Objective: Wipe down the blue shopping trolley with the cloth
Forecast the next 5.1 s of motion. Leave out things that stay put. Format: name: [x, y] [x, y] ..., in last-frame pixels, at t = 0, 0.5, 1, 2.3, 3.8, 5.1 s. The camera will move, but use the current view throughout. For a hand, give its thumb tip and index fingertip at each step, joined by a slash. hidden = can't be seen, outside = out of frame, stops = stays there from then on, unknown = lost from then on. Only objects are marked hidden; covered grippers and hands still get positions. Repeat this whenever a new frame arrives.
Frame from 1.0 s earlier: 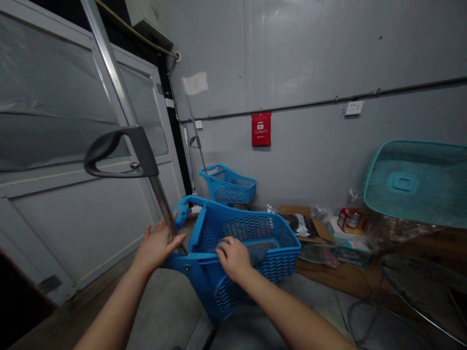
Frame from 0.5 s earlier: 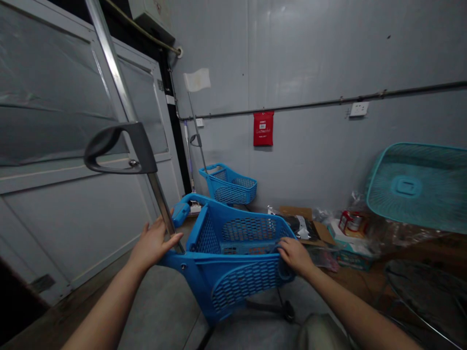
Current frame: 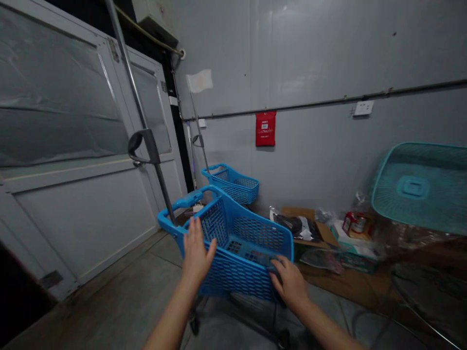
blue shopping trolley: [230, 255] [226, 260] [224, 266] [231, 268] [232, 260] [229, 261]
grey-blue cloth: [277, 282] [261, 301] [247, 310] [245, 301] [286, 203] [276, 212]
left hand: [213, 237]/[197, 219] [223, 256]/[218, 238] [210, 256]/[208, 238] [195, 293]/[196, 264] [215, 289]/[209, 263] [213, 283]/[207, 260]
right hand: [273, 273]/[270, 263] [263, 300]/[254, 285] [260, 326]/[247, 306] [249, 313]/[245, 305] [287, 200]/[285, 191] [277, 215]/[275, 207]

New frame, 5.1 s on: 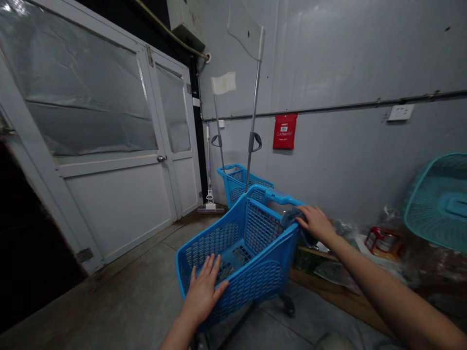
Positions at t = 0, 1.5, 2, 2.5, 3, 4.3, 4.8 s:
blue shopping trolley: [242, 261] [240, 268] [238, 261] [226, 249] [224, 244] [239, 249] [244, 248]
grey-blue cloth: [293, 218] [302, 235] [305, 228] [263, 292] [231, 256] [278, 241] [264, 242]
left hand: [226, 280]/[221, 257] [201, 282]/[202, 258] [221, 260]/[217, 240] [240, 244]/[234, 222] [222, 238]/[215, 219] [232, 246]/[220, 222] [229, 240]/[220, 219]
right hand: [295, 221]/[293, 212] [313, 237]/[309, 224] [307, 229]/[305, 221] [285, 299]/[272, 286] [240, 257]/[235, 244] [285, 238]/[281, 231] [267, 256]/[262, 238]

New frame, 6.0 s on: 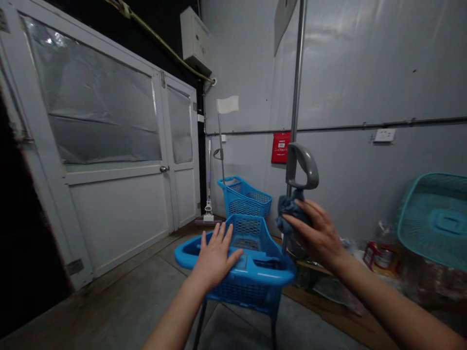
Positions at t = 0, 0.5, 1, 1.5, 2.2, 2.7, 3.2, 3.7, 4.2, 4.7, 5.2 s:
blue shopping trolley: [242, 261] [242, 258] [244, 256] [244, 254] [232, 258] [237, 272] [241, 275] [243, 270] [243, 270] [244, 266] [239, 264]
grey-blue cloth: [289, 214] [277, 242] [275, 240] [276, 203] [242, 267] [266, 260] [221, 273] [282, 266] [223, 278] [283, 279] [278, 332]
left hand: [240, 250]/[230, 226] [255, 257]/[245, 232] [255, 253]/[246, 230] [254, 253]/[245, 230] [209, 242]/[200, 220] [216, 254]/[198, 228] [205, 251]/[193, 229] [205, 246]/[194, 223] [197, 247]/[188, 223] [205, 235]/[188, 216] [235, 261]/[228, 244]
right hand: [294, 230]/[284, 218] [288, 247]/[280, 247] [284, 245]/[276, 243] [288, 193]/[287, 182] [248, 266]/[241, 248] [268, 258]/[263, 255] [231, 272]/[226, 263] [281, 263]/[278, 258] [234, 277]/[229, 264] [293, 278]/[284, 265] [290, 326]/[270, 310]

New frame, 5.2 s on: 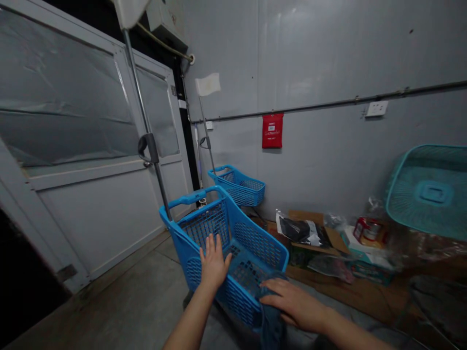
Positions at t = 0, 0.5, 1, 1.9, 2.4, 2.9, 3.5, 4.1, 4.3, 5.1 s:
blue shopping trolley: [230, 255] [227, 255] [227, 259] [236, 270] [241, 264] [244, 263] [242, 263] [237, 265] stops
grey-blue cloth: [270, 316] [245, 319] [267, 301] [256, 310] [255, 268] [227, 323] [280, 201] [277, 232] [263, 267] [274, 239]
left hand: [226, 252]/[218, 236] [217, 251]/[211, 236] [211, 265]/[210, 242] [195, 286]/[193, 262] [197, 272]/[193, 253] [195, 271]/[189, 253] [195, 269]/[187, 251] [190, 262]/[180, 248] [185, 264]/[179, 248] [219, 291]/[213, 265]
right hand: [281, 309]/[261, 296] [247, 327]/[233, 295] [272, 299]/[260, 282] [263, 299]/[247, 287] [258, 274]/[249, 259] [221, 346]/[215, 335] [288, 203]/[281, 194] [268, 248]/[265, 237] [260, 270]/[253, 258] [266, 251]/[263, 241]

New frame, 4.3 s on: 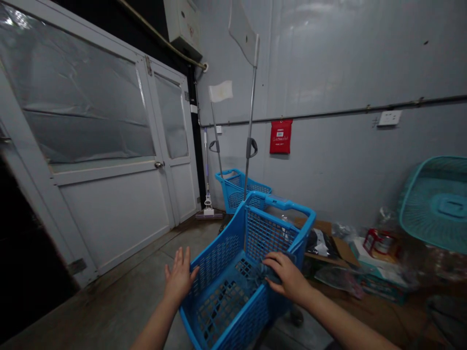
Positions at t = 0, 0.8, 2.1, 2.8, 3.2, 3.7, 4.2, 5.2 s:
blue shopping trolley: [244, 272] [244, 270] [243, 266] [246, 266] [246, 263] [245, 268] [243, 264] [228, 266]
grey-blue cloth: [271, 272] [283, 245] [255, 263] [285, 237] [232, 277] [307, 207] [300, 223] [290, 232]
left hand: [193, 264]/[187, 248] [227, 293]/[222, 267] [210, 278]/[206, 257] [217, 274]/[210, 256] [218, 271]/[209, 256] [218, 277]/[208, 260] [216, 275]/[207, 258] [195, 264]/[188, 247]
right hand: [269, 276]/[262, 263] [275, 257]/[272, 246] [259, 270]/[254, 255] [288, 241]/[285, 231] [237, 292]/[231, 272] [314, 210]/[310, 201] [297, 226]/[297, 221] [298, 234]/[291, 228]

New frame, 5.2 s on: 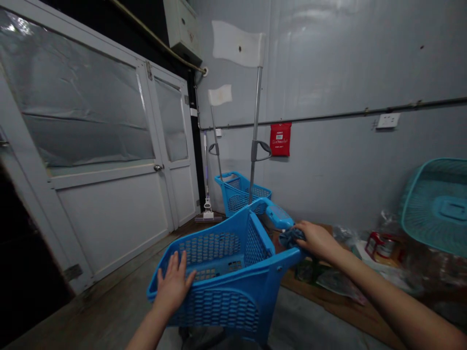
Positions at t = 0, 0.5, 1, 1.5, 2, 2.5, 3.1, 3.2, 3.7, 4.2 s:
blue shopping trolley: [226, 272] [215, 267] [213, 268] [220, 261] [224, 264] [226, 258] [228, 265] [228, 265] [224, 265] [225, 263]
grey-blue cloth: [290, 236] [260, 221] [251, 258] [269, 220] [269, 248] [254, 261] [271, 237] [259, 198] [258, 235] [257, 233]
left hand: [193, 270]/[186, 252] [257, 287]/[246, 246] [245, 286]/[232, 244] [255, 305]/[242, 244] [223, 279]/[211, 240] [221, 251]/[212, 228] [217, 255]/[208, 229] [217, 257]/[209, 230] [220, 259]/[212, 234] [220, 258]/[212, 233]
right hand: [298, 239]/[291, 232] [265, 222]/[262, 217] [260, 276]/[250, 265] [270, 220]/[268, 220] [279, 251]/[272, 241] [258, 267]/[253, 256] [281, 251]/[266, 242] [276, 229]/[258, 227] [272, 245]/[267, 251] [273, 239]/[262, 241]

